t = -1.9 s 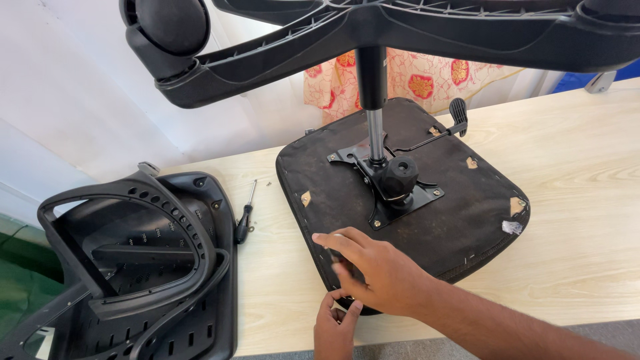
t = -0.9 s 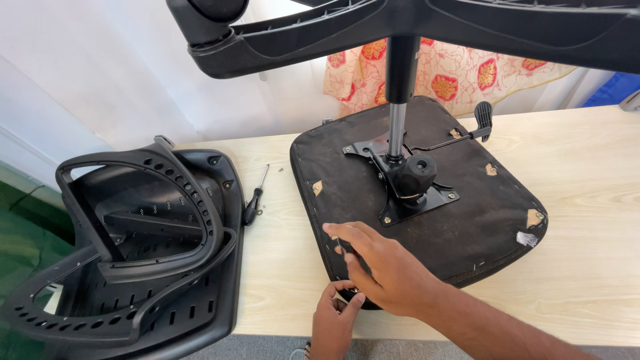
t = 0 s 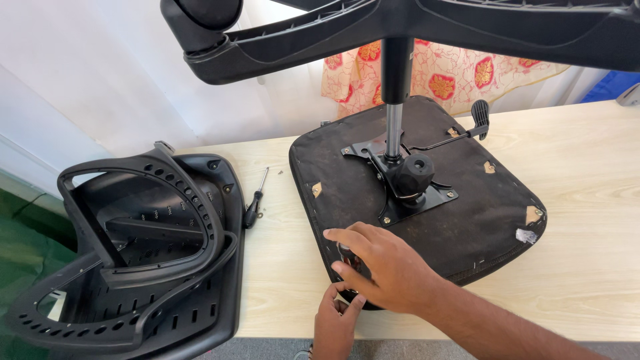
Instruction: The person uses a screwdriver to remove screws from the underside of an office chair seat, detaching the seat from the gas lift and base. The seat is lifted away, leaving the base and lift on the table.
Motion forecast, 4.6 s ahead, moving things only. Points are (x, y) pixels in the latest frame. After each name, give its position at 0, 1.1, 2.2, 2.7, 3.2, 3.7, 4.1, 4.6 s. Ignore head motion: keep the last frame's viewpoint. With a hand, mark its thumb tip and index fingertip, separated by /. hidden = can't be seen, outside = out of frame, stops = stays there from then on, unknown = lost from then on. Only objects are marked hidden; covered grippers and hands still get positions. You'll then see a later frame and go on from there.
right hand: (338, 265)/(328, 234) (357, 260)/(335, 228) (341, 262)/(336, 229) (347, 257)/(334, 223) (338, 263)/(330, 229) (348, 261)/(330, 228) (351, 260)/(331, 231) (333, 268)/(322, 235)

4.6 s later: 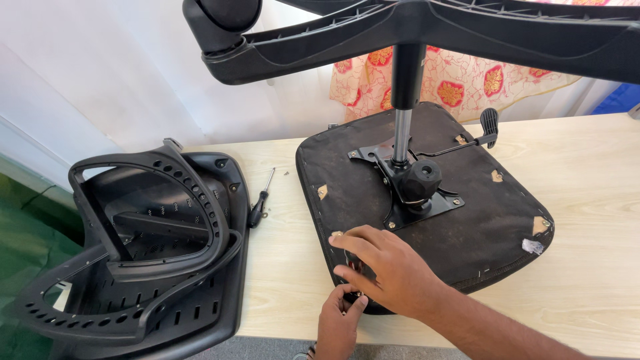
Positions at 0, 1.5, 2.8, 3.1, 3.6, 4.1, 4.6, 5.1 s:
right hand: (338, 271)/(329, 237) (344, 273)/(338, 236) (355, 264)/(342, 227) (358, 269)/(351, 241) (351, 267)/(337, 228) (342, 275)/(337, 236) (353, 264)/(343, 229) (346, 259)/(334, 224)

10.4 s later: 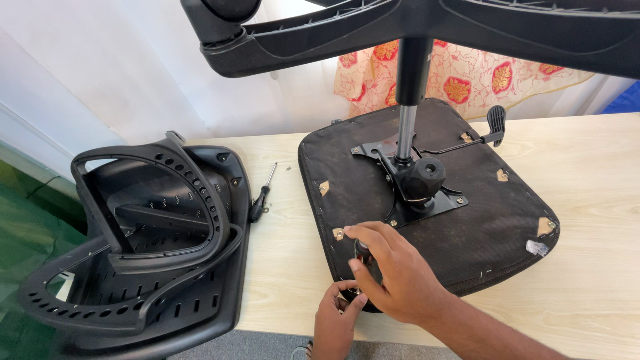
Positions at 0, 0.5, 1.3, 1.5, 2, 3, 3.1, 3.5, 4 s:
red and black screwdriver: (362, 256) (360, 254) (356, 253) (364, 253) (360, 258) (418, 226) (420, 232) (412, 241) (408, 244)
right hand: (356, 262)/(349, 229) (359, 261)/(346, 229) (347, 262)/(352, 224) (355, 265)/(355, 239) (351, 265)/(345, 231) (445, 206)/(462, 205) (447, 215)/(464, 213) (435, 233)/(448, 233) (442, 238)/(455, 223)

